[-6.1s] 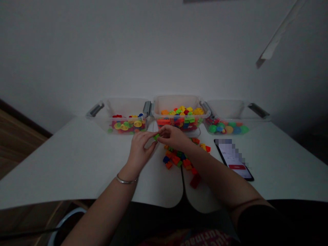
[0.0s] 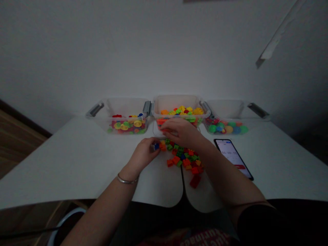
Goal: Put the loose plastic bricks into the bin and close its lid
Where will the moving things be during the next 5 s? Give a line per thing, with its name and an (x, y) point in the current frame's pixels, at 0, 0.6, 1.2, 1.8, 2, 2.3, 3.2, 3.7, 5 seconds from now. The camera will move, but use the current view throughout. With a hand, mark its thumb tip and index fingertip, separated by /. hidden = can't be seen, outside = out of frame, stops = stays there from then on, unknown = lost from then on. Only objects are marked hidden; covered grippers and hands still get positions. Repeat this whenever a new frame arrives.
small blue brick: (156, 146) (154, 141) (155, 142) (152, 140) (153, 140) (155, 140) (153, 140) (153, 140) (162, 143)
small orange brick: (161, 145) (160, 139) (159, 141) (156, 138) (157, 138) (160, 139) (173, 118) (194, 110) hidden
small red-orange brick: (164, 148) (162, 141) (166, 141) (163, 148) (161, 150) stops
small golden yellow brick: (163, 142) (161, 136) (164, 137) (163, 143) (163, 143) (162, 144) (158, 146) stops
left hand: (158, 149)/(160, 144) (157, 144)/(156, 136) (159, 144)/(155, 139) (156, 141)/(151, 134) (158, 142)/(152, 135) (161, 143)/(153, 135) (158, 143)/(153, 136) (157, 143)/(152, 138) (162, 145)/(157, 135)
right hand: (164, 132)/(159, 131) (162, 145)/(156, 137) (167, 145)/(158, 137) (164, 149)/(158, 137) (162, 143)/(156, 134) (161, 143)/(155, 140) (173, 121)/(170, 115) (190, 110)/(192, 109) (163, 147)/(154, 145)

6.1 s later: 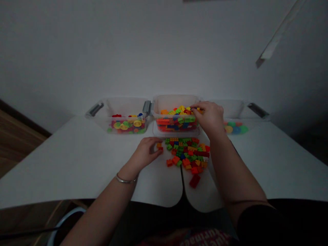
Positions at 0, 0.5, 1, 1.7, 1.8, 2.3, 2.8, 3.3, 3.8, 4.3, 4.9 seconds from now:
small red-orange brick: (160, 149) (160, 149) (160, 144) (161, 144) (161, 144) (161, 142) (179, 113) (196, 107) (195, 109) hidden hidden
left hand: (160, 150)/(163, 143) (160, 153)/(163, 144) (162, 147)/(160, 137) (163, 146)/(160, 136) (163, 146)/(160, 136) (161, 144)/(158, 137) (157, 147)/(157, 142) (156, 148)/(156, 144) (157, 147)/(157, 142) (161, 145)/(157, 135) (163, 146)/(156, 133)
right hand: (194, 108)/(190, 108) (192, 109)/(191, 108) (171, 127)/(165, 127) (163, 144)/(155, 145) (163, 144)/(155, 145) (161, 144)/(157, 141) (179, 116)/(177, 110) (198, 106)/(198, 106) (198, 106)/(196, 100) (165, 136)/(158, 136) (163, 145)/(159, 145)

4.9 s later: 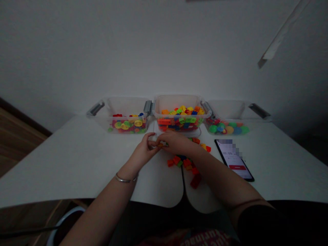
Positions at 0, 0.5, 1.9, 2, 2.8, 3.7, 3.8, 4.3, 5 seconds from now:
small golden yellow brick: (160, 144) (163, 139) (184, 113) (184, 113) hidden hidden hidden hidden hidden
red-orange square brick: (171, 163) (171, 163) (168, 163) (168, 163) (158, 140) (160, 137) (164, 129) (185, 110) (186, 111)
left hand: (162, 148)/(155, 134) (158, 146)/(158, 138) (167, 167)/(168, 161) (167, 166)/(167, 161) (161, 142)/(158, 140) (157, 140)/(154, 136) (158, 140)/(154, 137) (159, 148)/(161, 142) (159, 152)/(168, 147)
right hand: (162, 146)/(157, 146) (164, 140)/(159, 139) (184, 112)/(183, 115) (184, 112)/(182, 113) (160, 135)/(157, 136) (163, 138)/(158, 134) (166, 131)/(162, 127) (186, 110)/(186, 110) (186, 112)/(185, 112)

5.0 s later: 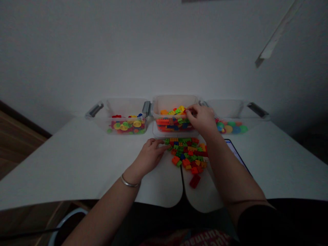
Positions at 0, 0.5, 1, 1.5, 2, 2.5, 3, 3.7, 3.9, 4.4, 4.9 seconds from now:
small green brick: (169, 148) (161, 149) (162, 144) (163, 142) (166, 137) (190, 104) (187, 111) hidden hidden hidden hidden
green rectangular brick: (167, 141) (167, 141) (167, 141) (167, 141) (167, 141) (167, 141) (167, 141) (166, 143) (163, 145) (161, 148) (162, 142)
left hand: (161, 152)/(170, 146) (162, 152)/(163, 146) (164, 146)/(160, 135) (163, 144)/(158, 134) (161, 142)/(158, 135) (159, 143)/(159, 140) (158, 146)/(161, 143) (162, 151)/(170, 143) (160, 150)/(166, 146) (160, 151)/(165, 145) (164, 144)/(158, 132)
right hand: (187, 111)/(186, 111) (181, 113)/(177, 110) (166, 136)/(161, 133) (163, 145)/(158, 142) (168, 139)/(165, 136) (190, 107)/(189, 102) (190, 110)/(188, 109) (188, 109)/(185, 105) (186, 109)/(181, 106) (169, 124)/(164, 120) (165, 143)/(159, 142)

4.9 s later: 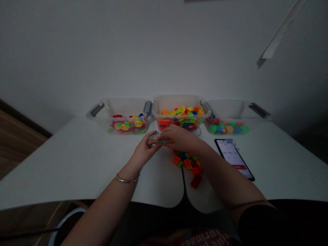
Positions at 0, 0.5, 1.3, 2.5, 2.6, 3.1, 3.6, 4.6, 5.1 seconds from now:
green rectangular brick: (160, 143) (162, 142) (174, 118) hidden hidden hidden hidden hidden hidden
small dark red brick: (171, 145) (171, 145) (171, 145) (171, 145) (171, 145) (171, 145) (171, 145) (169, 145) (168, 137)
left hand: (162, 144)/(157, 132) (162, 144)/(156, 132) (158, 145)/(160, 140) (158, 147)/(160, 144) (158, 147)/(160, 144) (158, 147)/(160, 145) (157, 150)/(159, 146) (155, 150)/(158, 148) (155, 151)/(157, 148)
right hand: (164, 144)/(157, 142) (162, 146)/(158, 143) (177, 119)/(173, 119) (189, 114)/(192, 117) (186, 115)/(190, 118) (181, 116)/(185, 115) (168, 134)/(165, 132) (169, 146)/(169, 145) (171, 138)/(168, 134)

